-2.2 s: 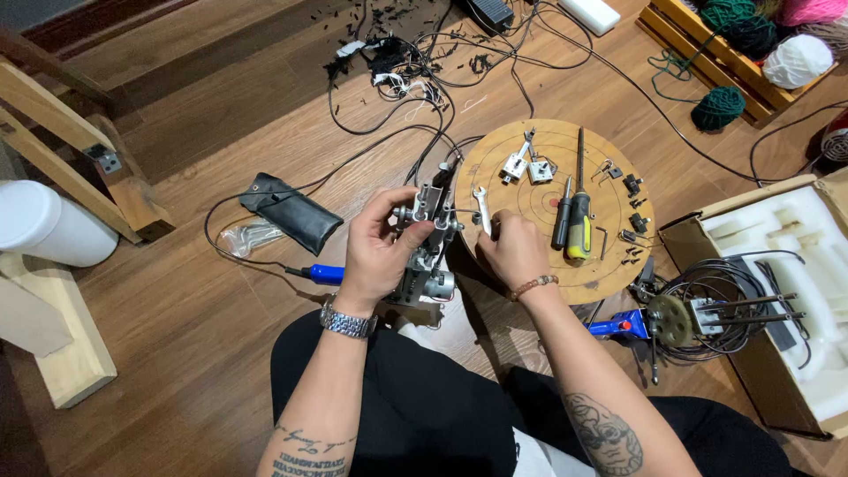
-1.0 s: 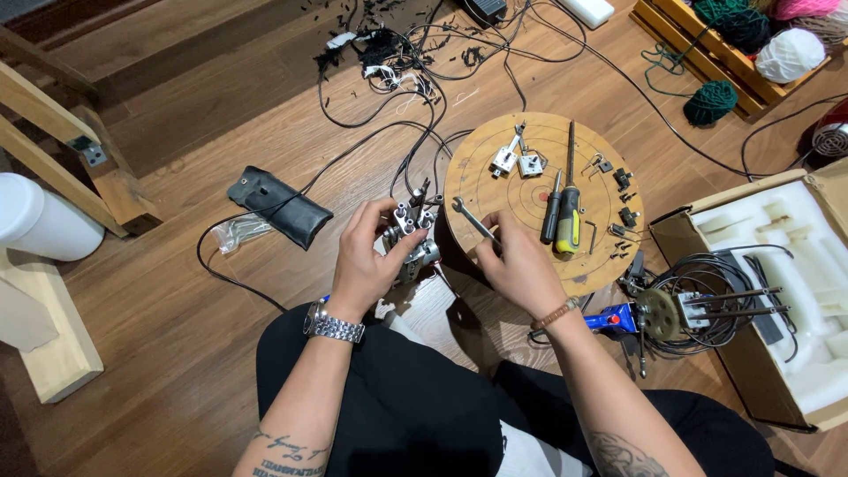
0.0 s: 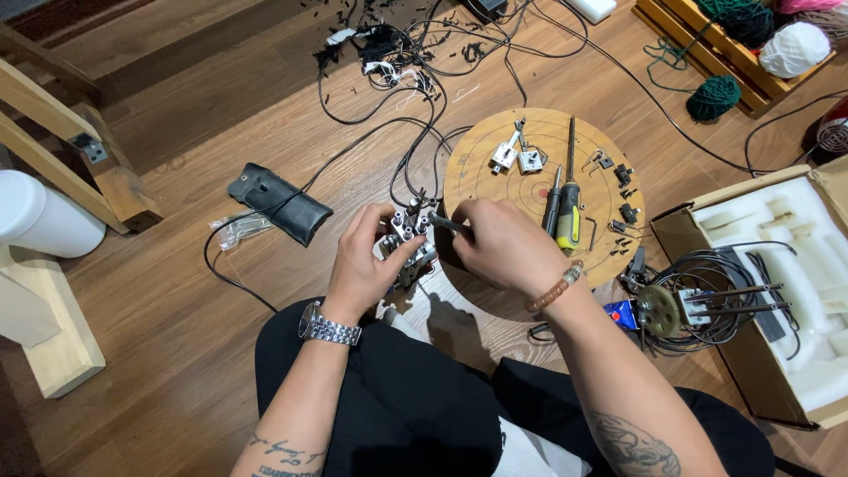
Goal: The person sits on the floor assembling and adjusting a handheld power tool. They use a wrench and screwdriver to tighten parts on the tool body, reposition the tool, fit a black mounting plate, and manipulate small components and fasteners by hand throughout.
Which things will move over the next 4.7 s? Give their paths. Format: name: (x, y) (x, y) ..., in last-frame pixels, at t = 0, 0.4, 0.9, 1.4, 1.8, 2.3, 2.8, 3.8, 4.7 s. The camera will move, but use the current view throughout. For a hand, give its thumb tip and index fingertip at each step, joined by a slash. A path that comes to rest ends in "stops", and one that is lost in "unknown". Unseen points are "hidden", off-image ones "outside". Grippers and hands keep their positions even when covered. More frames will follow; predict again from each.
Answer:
metal tufting gun with blue handle: (408, 240) (407, 241) (405, 242) (403, 243) (405, 242) (404, 238) (405, 235) (406, 235) (411, 285)
silver open-end wrench: (454, 228) (439, 219) (440, 224) (439, 236) (445, 244) (447, 242) (463, 219) (451, 203) (537, 188)
left hand: (421, 238)/(396, 215) (419, 245)/(396, 212) (416, 246)/(408, 211) (416, 245)/(407, 216) (416, 247)/(406, 216) (422, 249)/(414, 210) (421, 246)/(414, 206) (425, 249)/(408, 199) (358, 164)/(413, 168)
right hand: (459, 238)/(456, 238) (453, 225)/(462, 235) (450, 230)/(452, 235) (444, 266)/(451, 266) (451, 263)/(450, 259) (462, 263)/(452, 250) (468, 243)/(465, 231) (422, 219)/(426, 229) (456, 230)/(460, 173)

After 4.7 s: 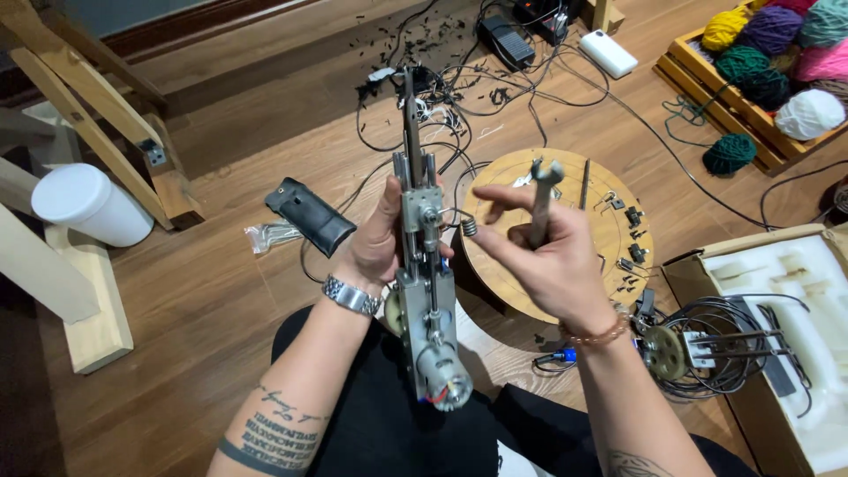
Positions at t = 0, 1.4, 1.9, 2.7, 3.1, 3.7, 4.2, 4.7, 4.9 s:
metal tufting gun with blue handle: (427, 285) (427, 327) (435, 330) (435, 348) (433, 351) (453, 372) (466, 381) (473, 396) (479, 397)
silver open-end wrench: (542, 205) (520, 263) (525, 264) (535, 292) (534, 296) (585, 273) (561, 286) (567, 301) (570, 314)
left hand: (392, 175)/(438, 184) (392, 209)/(444, 230) (405, 206)/(458, 231) (404, 210)/(460, 236) (409, 215)/(462, 245) (446, 234)/(505, 260) (482, 245)/(533, 282) (504, 263)/(532, 311) (515, 276)/(554, 312)
right hand: (470, 236)/(477, 188) (437, 260)/(435, 252) (460, 261)/(453, 249) (462, 277)/(451, 268) (462, 279)/(449, 273) (593, 297)/(642, 330) (578, 304)/(596, 319) (581, 319)/(603, 319) (590, 322)/(613, 308)

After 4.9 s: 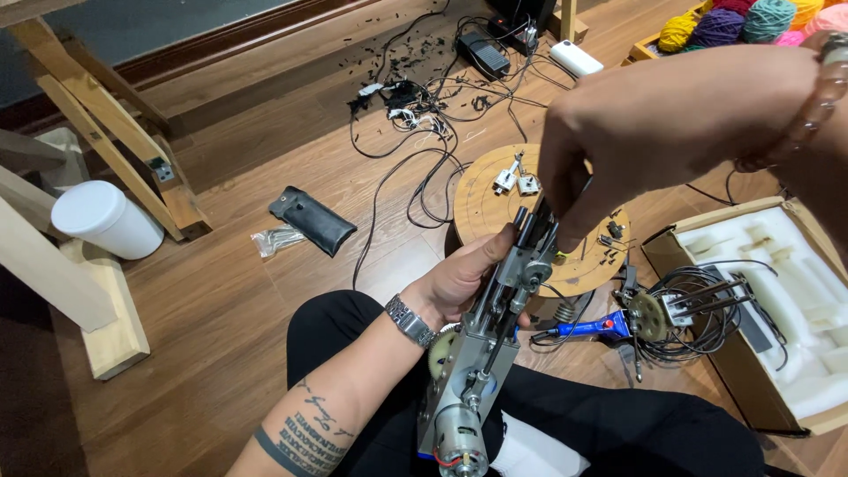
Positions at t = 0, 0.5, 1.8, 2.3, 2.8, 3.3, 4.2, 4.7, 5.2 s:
metal tufting gun with blue handle: (485, 339) (480, 334) (482, 330) (485, 337) (480, 332) (461, 321) (471, 324) (488, 338) (486, 347)
silver open-end wrench: (551, 238) (554, 197) (545, 196) (545, 200) (547, 195) (540, 212) (579, 212) (566, 204) (558, 222)
left hand: (507, 232)/(543, 263) (487, 225)/(521, 251) (482, 216)/(529, 247) (490, 224)/(532, 257) (483, 221)/(523, 251) (451, 208)/(498, 239) (466, 214)/(510, 249) (495, 229)/(533, 258) (508, 241)/(538, 264)
right hand: (566, 241)/(583, 230) (542, 244)/(575, 200) (542, 216)/(578, 187) (542, 232)/(575, 188) (536, 233)/(570, 205) (524, 233)/(561, 232) (572, 234)/(581, 231) (547, 244)/(597, 201) (552, 265)/(582, 208)

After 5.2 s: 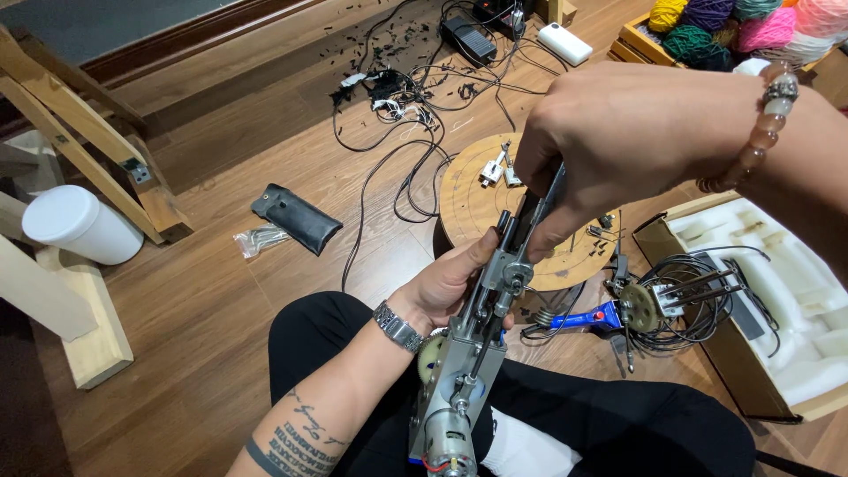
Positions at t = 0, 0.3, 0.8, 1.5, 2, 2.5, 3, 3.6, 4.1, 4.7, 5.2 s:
metal tufting gun with blue handle: (473, 344) (469, 341) (472, 347) (471, 344) (464, 341) (461, 339) (463, 338) (432, 294) (415, 224) (404, 213) (392, 212)
silver open-end wrench: (541, 215) (548, 215) (540, 219) (536, 219) (545, 223) (552, 234) (557, 241) (532, 217) (492, 219) (473, 216) (472, 217)
left hand: (492, 235)/(524, 257) (480, 229)/(520, 255) (488, 237)/(522, 260) (484, 236)/(521, 264) (481, 234)/(513, 256) (474, 231)/(516, 258) (473, 230)/(511, 264) (431, 222)/(444, 225) (443, 224)/(414, 203) (433, 213)/(400, 205) (419, 203)/(386, 202)
right hand: (535, 260)/(566, 200) (529, 261)/(585, 203) (526, 273)/(559, 202) (525, 271)/(565, 191) (528, 271)/(592, 203) (531, 271)/(593, 228) (534, 272)/(596, 235) (524, 243)/(591, 207) (486, 229)/(489, 215) (472, 223)/(477, 216) (474, 226)/(478, 219)

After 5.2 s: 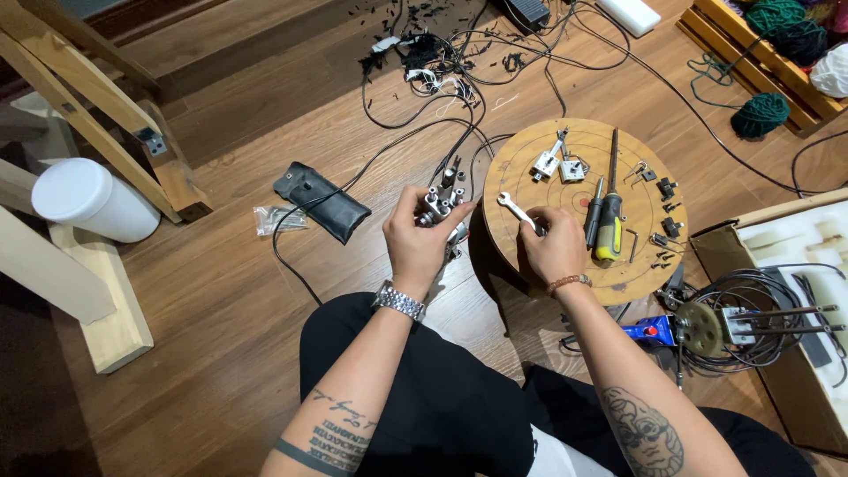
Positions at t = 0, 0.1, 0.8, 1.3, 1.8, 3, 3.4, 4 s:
metal tufting gun with blue handle: (443, 215) (441, 216) (430, 222) (501, 228) (560, 257) (620, 264) (605, 264) (578, 258)
silver open-end wrench: (522, 215) (523, 216) (534, 224) hidden hidden (549, 255) stops
left hand: (475, 206)/(436, 202) (471, 209)/(434, 204) (405, 164)/(382, 163) (436, 88)/(401, 95) (336, 228)/(411, 195) (615, 449)/(597, 349) (634, 469)/(577, 343) (637, 454)/(555, 332)
right hand: (524, 225)/(528, 217) (523, 224)/(528, 219) (503, 233)/(522, 204) (498, 337)/(480, 283) (562, 340)/(533, 350) (619, 339)/(590, 355) (602, 352)/(588, 354) (543, 424)/(531, 431)

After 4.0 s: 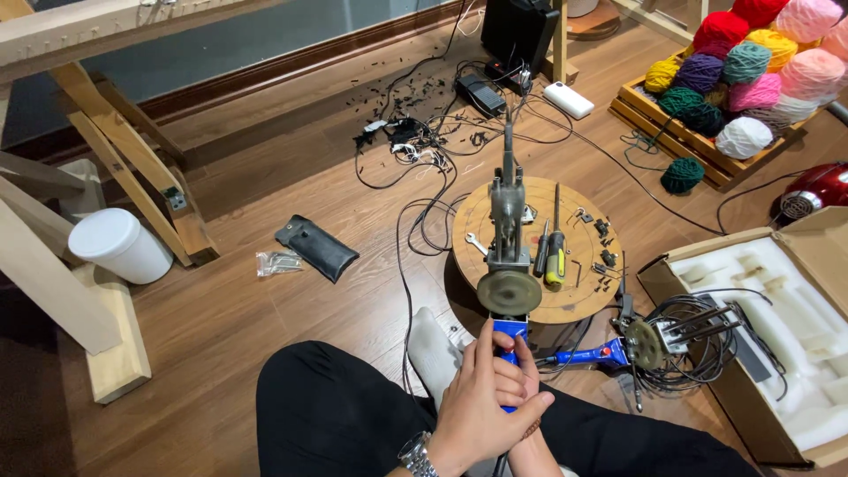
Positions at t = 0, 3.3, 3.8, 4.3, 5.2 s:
metal tufting gun with blue handle: (509, 262) (459, 312) (471, 315) (481, 297) (496, 277)
left hand: (550, 398)/(492, 317) (437, 374)/(469, 366) (428, 334)/(473, 324) (395, 324)/(463, 332) (493, 431)/(487, 392)

